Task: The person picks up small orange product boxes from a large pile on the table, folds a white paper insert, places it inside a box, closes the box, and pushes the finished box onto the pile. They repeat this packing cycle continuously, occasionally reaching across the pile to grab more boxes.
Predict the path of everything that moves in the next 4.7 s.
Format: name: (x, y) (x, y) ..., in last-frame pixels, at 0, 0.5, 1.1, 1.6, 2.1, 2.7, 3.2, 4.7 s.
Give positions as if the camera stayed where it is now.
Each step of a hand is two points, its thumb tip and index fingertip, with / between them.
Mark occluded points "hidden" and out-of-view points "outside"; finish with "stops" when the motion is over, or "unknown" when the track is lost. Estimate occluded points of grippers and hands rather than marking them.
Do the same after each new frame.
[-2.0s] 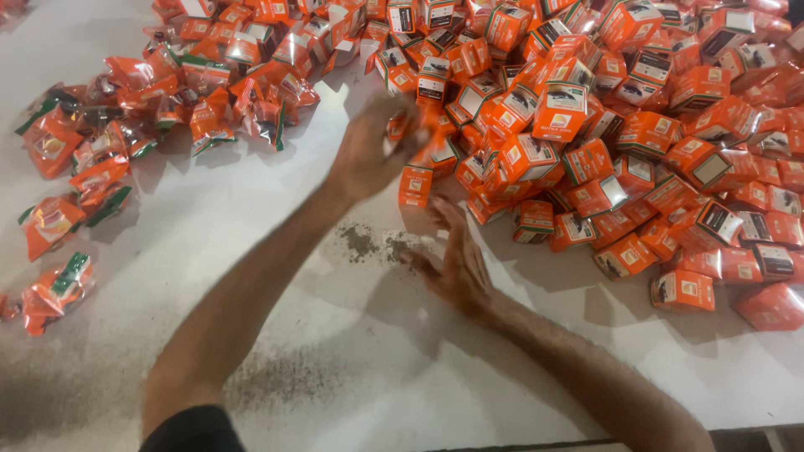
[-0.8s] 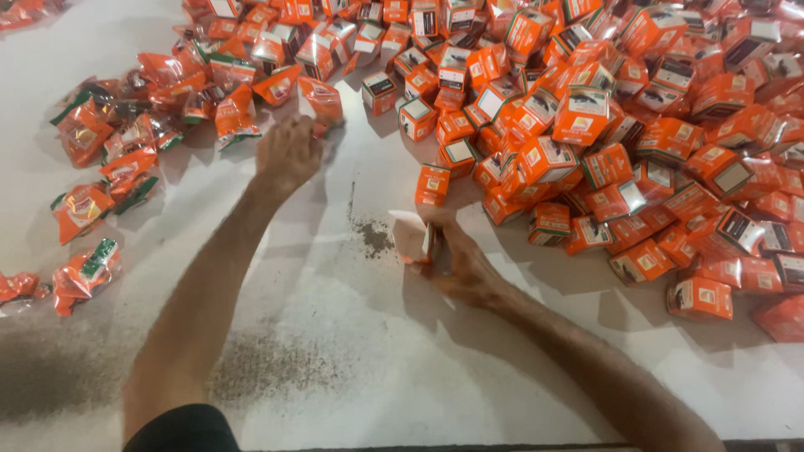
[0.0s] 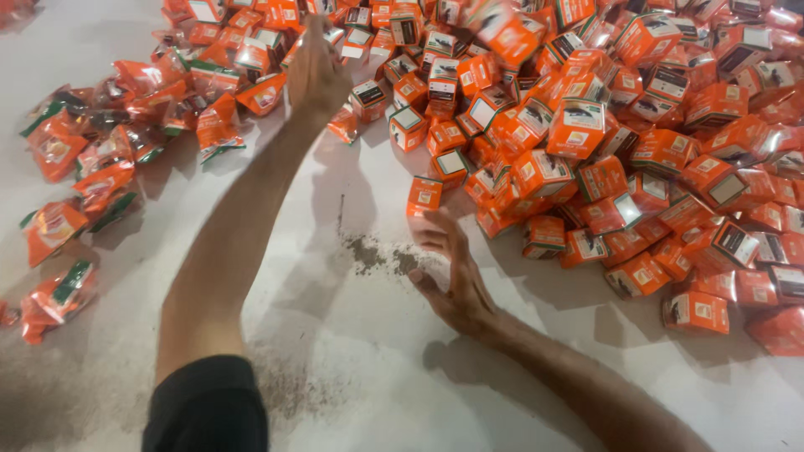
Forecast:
orange and green plastic packet: hidden hidden (349, 271) (354, 258) (414, 261) (408, 254) hidden hidden
small orange box: hidden (372, 54) (404, 263) (410, 261) (417, 256) (409, 254) (403, 257) (517, 32)
left hand: (343, 54)/(331, 26) (380, 79)/(375, 57) (365, 248)/(364, 232) (359, 274)/(354, 248) (415, 283)/(416, 265) (407, 245)/(404, 232) (393, 244)/(396, 244) unknown
right hand: (410, 273)/(437, 213) (400, 283)/(413, 230) (399, 282)/(404, 237) (414, 286)/(411, 251) (424, 277)/(419, 246) (409, 281)/(430, 236) (417, 284)/(413, 257) (401, 272)/(443, 212)

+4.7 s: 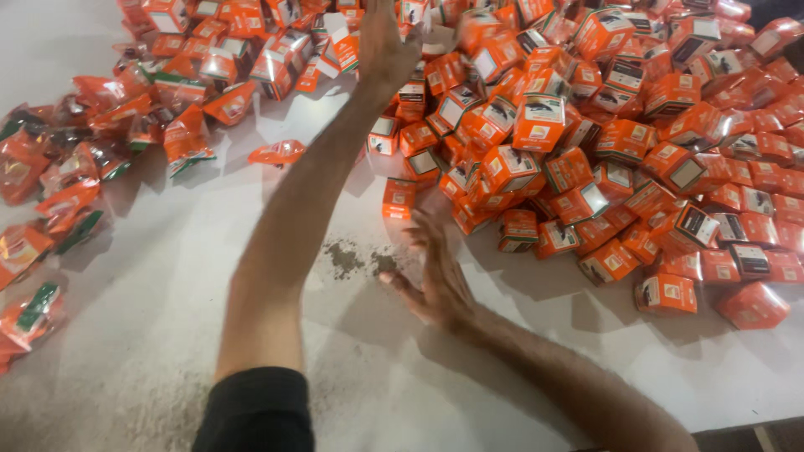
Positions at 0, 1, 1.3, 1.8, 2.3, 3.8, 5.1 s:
orange and green plastic packet: (276, 154) (276, 154) (276, 154) (276, 154) (276, 154) (377, 264) hidden
larger orange box with open flap: hidden (350, 244) (349, 124) hidden hidden hidden hidden
small orange box: hidden hidden hidden hidden (401, 227) (387, 256) (395, 260)
right hand: (384, 274)/(421, 212) (381, 273)/(418, 210) (376, 278)/(405, 219) (376, 287)/(398, 228) (393, 272)/(415, 215) (390, 283)/(392, 244) (399, 280)/(413, 245)

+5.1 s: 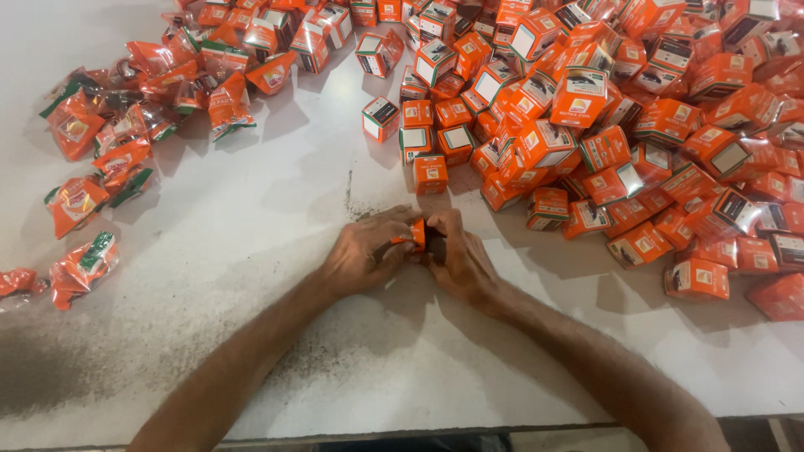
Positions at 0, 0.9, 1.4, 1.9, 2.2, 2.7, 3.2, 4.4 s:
small orange box: (430, 173) (442, 158) (448, 176) stops
left hand: (407, 250)/(409, 238) (477, 91)/(428, 38) unknown
right hand: (422, 257)/(438, 223) (442, 205)/(445, 156) (434, 228)/(442, 191) (431, 243)/(436, 206) (428, 240)/(433, 200) (421, 249)/(429, 207) (438, 252)/(420, 210) (368, 252)/(370, 204)

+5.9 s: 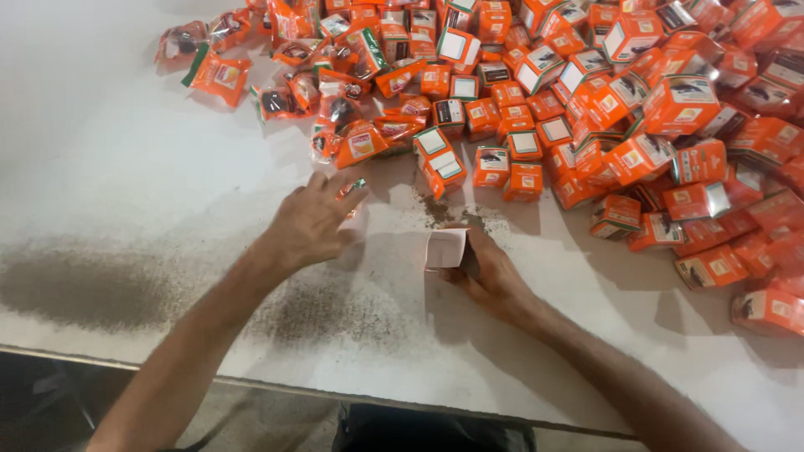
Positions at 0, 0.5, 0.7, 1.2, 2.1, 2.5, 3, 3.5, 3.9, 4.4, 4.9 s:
small orange box: (447, 250) (472, 263) (468, 256) (457, 250) (453, 249) (457, 257) (463, 258) (560, 120) hidden hidden hidden
orange and green plastic packet: (352, 198) (455, 249) (461, 265) (449, 253) hidden hidden hidden hidden hidden hidden hidden
small orange box: (445, 173) (445, 173) (445, 173) (445, 173) (445, 173) (445, 173) (445, 173) (443, 173) (462, 232) (483, 246) (477, 254)
small orange box: (431, 146) (431, 146) (431, 146) (431, 146) (431, 146) (431, 146) (431, 146) (427, 144) (427, 228) (449, 227) (429, 183)
left hand: (348, 213)/(355, 181) (441, 277)/(453, 256) (465, 284)/(470, 250) (463, 254)/(459, 235) (452, 244)/(453, 240) (445, 273)/(462, 248) (451, 275)/(447, 270) (449, 201)/(424, 153) (426, 232)/(428, 194) (452, 241)/(450, 211) (437, 185)/(438, 154)
right hand: (444, 271)/(448, 233) (467, 283)/(472, 243) (469, 283)/(472, 241) (463, 280)/(468, 238) (462, 277)/(464, 253) (465, 280)/(482, 249) (466, 283)/(480, 240) (506, 184)/(568, 129) (471, 240)/(474, 188) (473, 274)/(480, 210) (499, 238)/(459, 234)

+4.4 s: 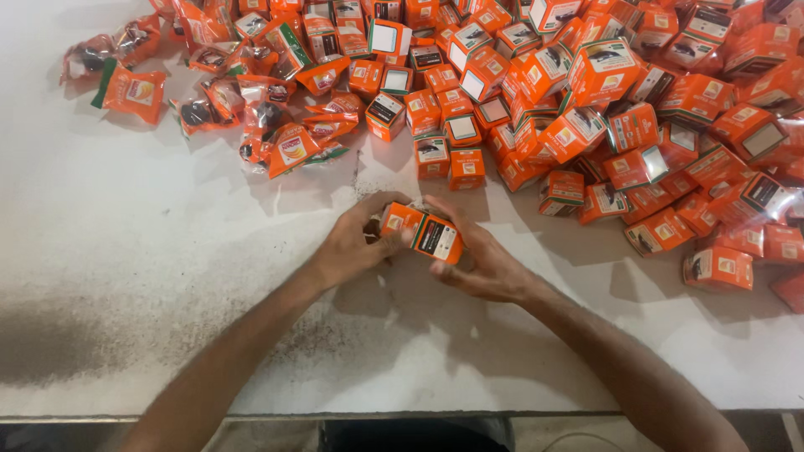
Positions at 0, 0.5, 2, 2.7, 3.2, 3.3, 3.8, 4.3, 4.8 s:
small orange box: (437, 239) (433, 247) (424, 233) (414, 239) (413, 236) (411, 234) (409, 238) (414, 247) (422, 250)
small orange box: (401, 223) (372, 181) outside outside outside outside outside hidden hidden
orange and green plastic packet: (293, 148) hidden (421, 241) (413, 239) (414, 241) hidden hidden hidden hidden
left hand: (407, 236)/(404, 205) (380, 182)/(379, 149) (424, 265)/(420, 236) (418, 247)/(406, 217) (410, 234)/(414, 216) (410, 236)/(414, 214) (412, 234)/(412, 223) (408, 269)/(414, 232) (398, 251)/(408, 235)
right hand: (432, 267)/(433, 201) (455, 227)/(417, 227) (425, 267)/(427, 229) (420, 263)/(422, 217) (424, 267)/(429, 218) (428, 267)/(420, 221) (420, 262)/(424, 239) (432, 268)/(437, 238) (427, 271)/(434, 235)

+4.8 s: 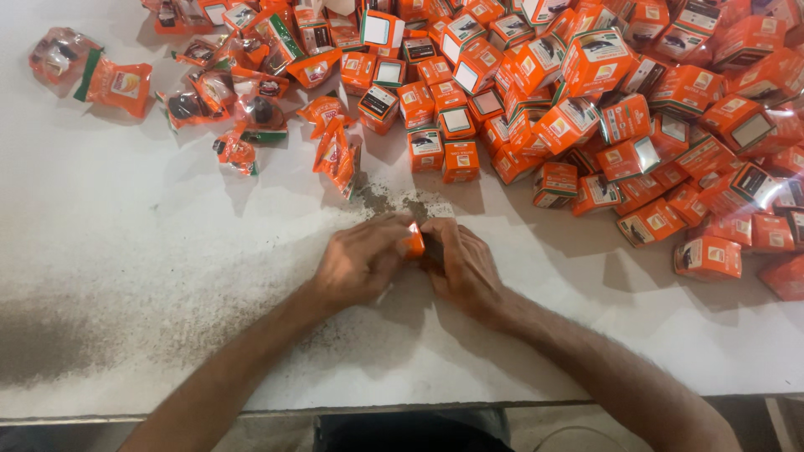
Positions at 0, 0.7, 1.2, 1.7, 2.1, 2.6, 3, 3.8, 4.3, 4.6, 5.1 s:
small orange box: (416, 244) (404, 245) (406, 247) (394, 246) (400, 247) (399, 248) (388, 255) (389, 263) (388, 261) (471, 70) hidden
small orange box: (382, 31) (382, 31) (382, 31) (382, 31) (382, 31) (382, 31) (382, 31) (382, 31) (382, 31) (382, 31) (391, 69)
left hand: (392, 246)/(402, 229) (389, 238)/(394, 221) (403, 267)/(401, 217) (404, 259)/(399, 237) (406, 258)/(403, 236) (398, 263)/(412, 223) (378, 255)/(389, 236) (387, 278)/(389, 263) (384, 284)/(383, 264) (371, 89)/(367, 42) (380, 93)/(370, 59)
right hand: (421, 265)/(428, 229) (409, 270)/(406, 228) (429, 242)/(409, 232) (423, 247)/(405, 239) (423, 245)/(409, 246) (399, 250)/(402, 243) (388, 260)/(388, 245) (404, 282)/(395, 244) (403, 273)/(391, 229) (446, 200)/(508, 139) (411, 243)/(420, 195)

